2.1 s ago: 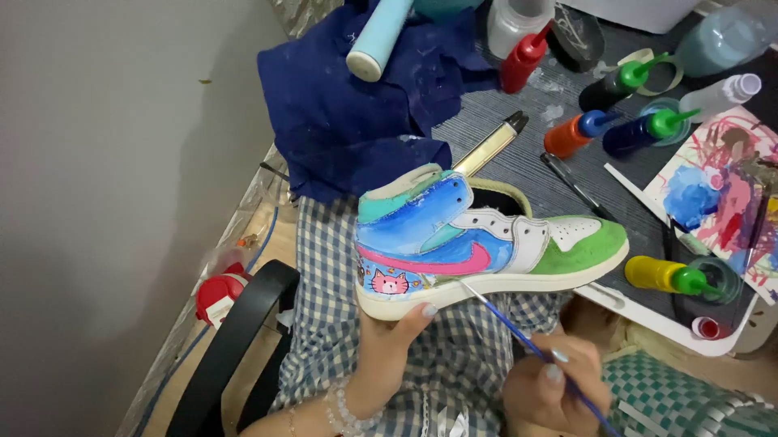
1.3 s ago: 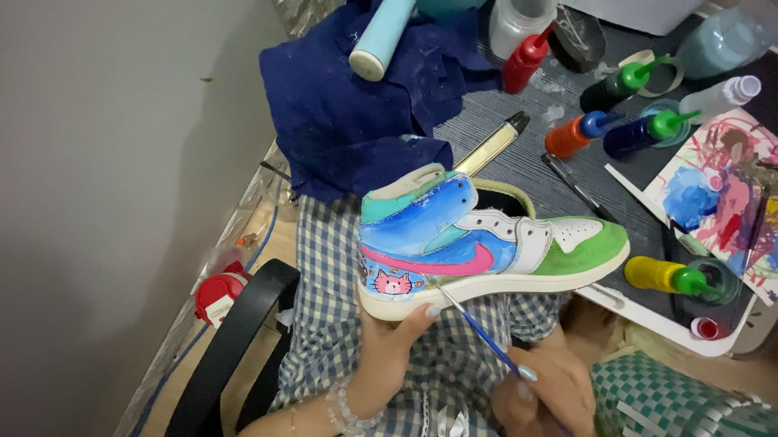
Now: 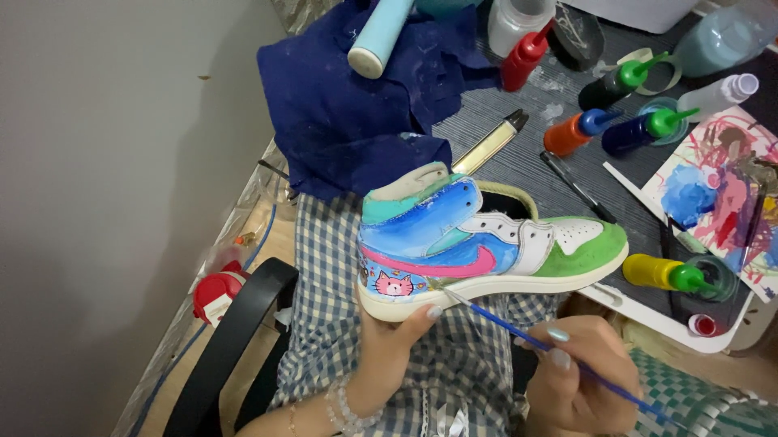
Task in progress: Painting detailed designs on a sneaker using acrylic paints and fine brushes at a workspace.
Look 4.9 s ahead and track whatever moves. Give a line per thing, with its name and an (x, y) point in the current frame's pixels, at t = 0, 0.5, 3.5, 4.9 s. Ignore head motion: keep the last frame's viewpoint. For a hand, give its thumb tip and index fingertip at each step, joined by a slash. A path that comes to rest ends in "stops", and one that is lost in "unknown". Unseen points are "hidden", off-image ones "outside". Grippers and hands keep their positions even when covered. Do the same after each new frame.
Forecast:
blue fine paintbrush: (562, 357) (570, 357) (569, 367) (529, 378)
right hand: (565, 342)/(556, 331) (574, 338)/(552, 334) (582, 322)/(566, 325) (557, 402)/(548, 386)

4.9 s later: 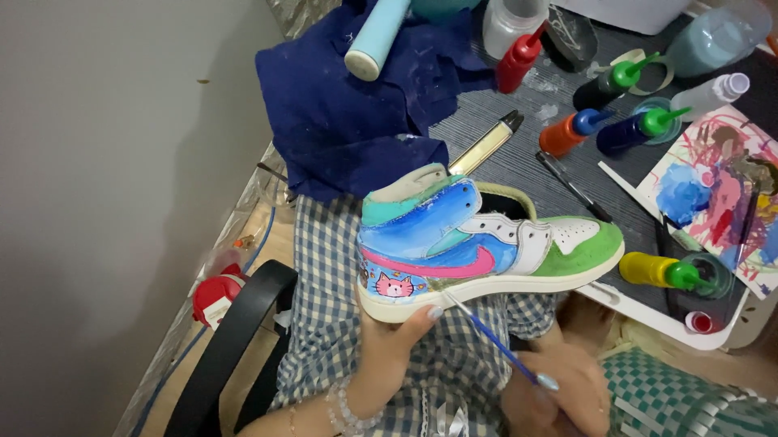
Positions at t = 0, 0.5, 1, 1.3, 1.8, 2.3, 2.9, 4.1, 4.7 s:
painted high-top sneaker: (470, 251) (469, 248) (458, 252) (450, 247) (442, 244) (439, 246) (442, 246) (467, 249) (470, 247)
blue fine paintbrush: (525, 370) (532, 363) outside outside outside outside outside hidden (536, 360)
left hand: (434, 307)/(391, 254) (434, 305)/(388, 254) (429, 303)/(389, 251) (428, 298)/(376, 245) (421, 293)/(372, 250) (419, 294)/(363, 244) (421, 294)/(367, 245) (433, 299)/(392, 245) (435, 304)/(385, 251)
right hand: (553, 392)/(544, 378) (556, 376)/(534, 371) outside outside outside outside outside outside (526, 371)/(514, 362)

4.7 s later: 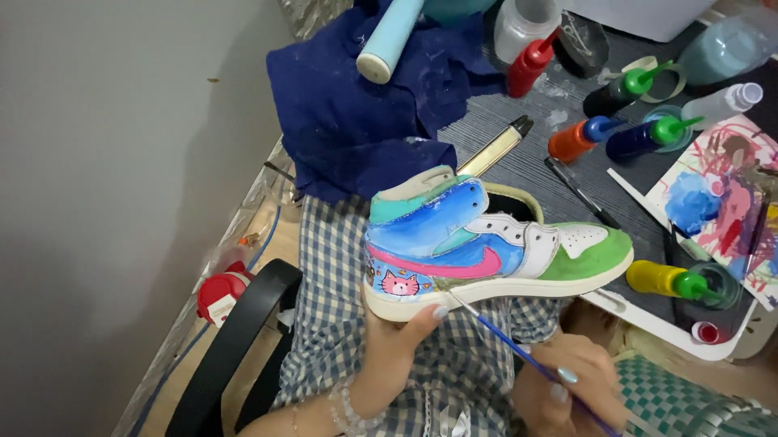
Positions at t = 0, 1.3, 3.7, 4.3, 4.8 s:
painted high-top sneaker: (477, 252) (478, 254) hidden hidden (428, 252)
blue fine paintbrush: (540, 368) (530, 364) hidden (554, 341) (556, 383)
right hand: (530, 379)/(518, 370) (547, 366)/(528, 348) (509, 344)/(496, 362) (579, 368)/(555, 342) (566, 393)/(562, 387)

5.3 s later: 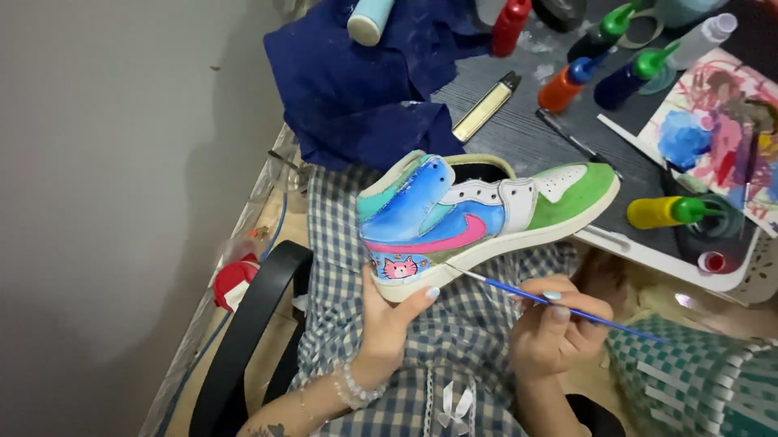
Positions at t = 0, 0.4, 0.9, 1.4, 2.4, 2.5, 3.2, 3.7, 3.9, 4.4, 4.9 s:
painted high-top sneaker: (464, 222) (464, 220) (461, 224) (459, 223) (459, 222) (458, 220) (443, 216) (440, 219) (443, 216) (443, 216) (457, 217)
blue fine paintbrush: (553, 303) (553, 306) (544, 308) (554, 320) (552, 326) (548, 328) outside outside outside outside outside
left hand: (435, 291)/(398, 248) (431, 291)/(398, 249) (429, 294)/(397, 252) (428, 293)/(395, 250) (426, 291)/(393, 250) (426, 290)/(394, 252) (418, 279)/(382, 243) (415, 279)/(379, 240) (417, 274)/(381, 234) (419, 274)/(382, 236) (426, 275)/(386, 235)
right hand: (560, 305)/(557, 301) (563, 315)/(565, 309) (542, 310)/(543, 305) (553, 322)/(556, 318) (551, 336)/(549, 318) (546, 339)/(543, 317) outside outside outside outside outside/(774, 269)

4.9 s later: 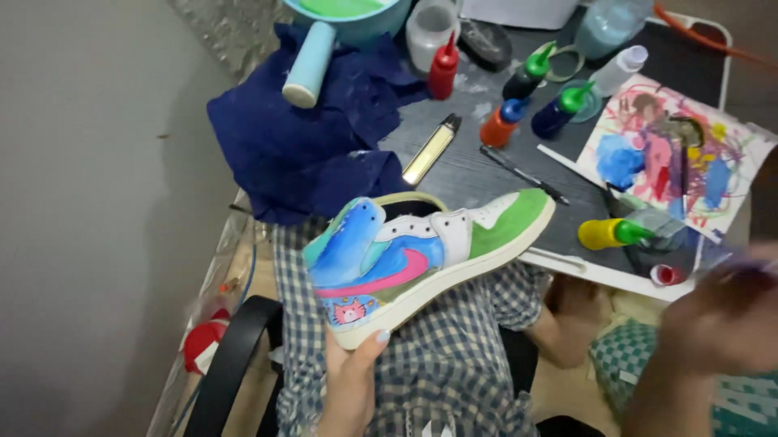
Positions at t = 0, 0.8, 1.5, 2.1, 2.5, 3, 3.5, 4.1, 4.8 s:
blue fine paintbrush: (729, 262) (537, 320) (543, 325) (535, 316) (536, 314) (550, 320) (540, 318) (530, 330) (530, 340)
right hand: (750, 308)/(701, 284) (515, 317)/(502, 302) (518, 320)/(506, 308) (514, 309)/(501, 300) (513, 308)/(503, 299) (529, 311)/(516, 305) (523, 309)/(507, 299) (515, 323)/(503, 311) (514, 334)/(506, 316)

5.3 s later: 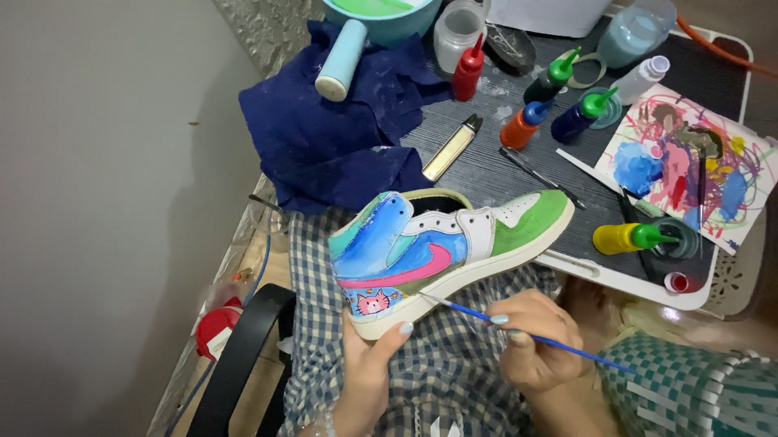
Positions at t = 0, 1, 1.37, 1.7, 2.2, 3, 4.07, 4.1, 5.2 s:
blue fine paintbrush: (528, 334) (554, 323) (550, 332) (554, 331) (554, 336) (566, 336) (574, 335) (574, 337) (519, 334)
right hand: (518, 331)/(506, 321) (542, 315)/(533, 303) (534, 322)/(529, 309) (543, 322)/(536, 312) (542, 326)/(536, 313) (557, 326)/(551, 314) (568, 331)/(559, 316) (568, 334)/(560, 319) (525, 337)/(513, 327)

